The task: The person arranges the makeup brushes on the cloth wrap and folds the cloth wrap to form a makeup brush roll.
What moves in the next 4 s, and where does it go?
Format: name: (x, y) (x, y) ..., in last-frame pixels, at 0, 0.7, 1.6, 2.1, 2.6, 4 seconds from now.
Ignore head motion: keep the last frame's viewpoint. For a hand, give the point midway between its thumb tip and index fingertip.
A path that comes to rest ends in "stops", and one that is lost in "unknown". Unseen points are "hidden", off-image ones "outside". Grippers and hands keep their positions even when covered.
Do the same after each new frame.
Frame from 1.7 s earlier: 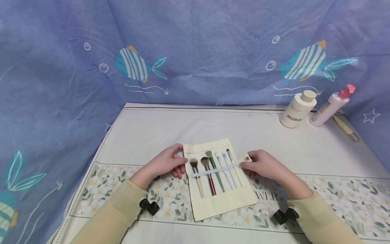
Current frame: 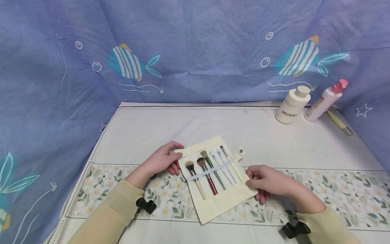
cream cloth makeup brush wrap: (216, 178) (216, 178) (218, 175) (219, 173) (220, 173) (223, 169)
left hand: (183, 151) (181, 157) (182, 165) (183, 171) (185, 176) (189, 189)
right hand: (249, 186) (255, 184) (254, 170) (257, 165) (256, 164) (255, 152)

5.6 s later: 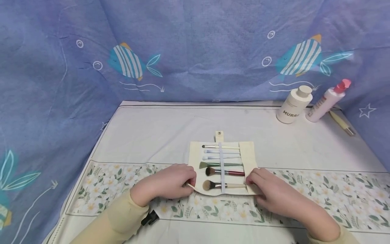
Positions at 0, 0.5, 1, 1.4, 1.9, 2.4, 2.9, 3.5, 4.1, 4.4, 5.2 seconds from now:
cream cloth makeup brush wrap: (222, 168) (222, 162) (222, 161) (221, 159) (221, 158) (221, 158) (221, 158) (221, 158) (221, 159) (221, 159) (222, 162)
left hand: (189, 190) (191, 175) (192, 165) (193, 161) (216, 179) (216, 179) (216, 180) (214, 179) (214, 177) (213, 175) (207, 169)
right hand: (252, 192) (251, 181) (252, 172) (252, 167) (249, 164) (235, 167) (233, 168) (237, 176) (239, 173) stops

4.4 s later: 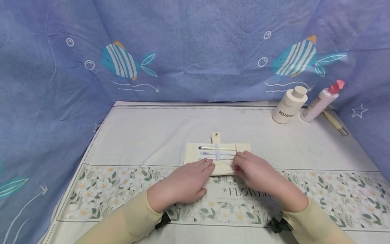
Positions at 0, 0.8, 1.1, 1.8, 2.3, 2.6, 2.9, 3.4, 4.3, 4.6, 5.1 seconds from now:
left hand: (210, 177) (204, 171) (198, 164) (213, 176) stops
right hand: (236, 172) (237, 173) (240, 164) (240, 156) (238, 155) (237, 155) (224, 142) (217, 141) (218, 149) stops

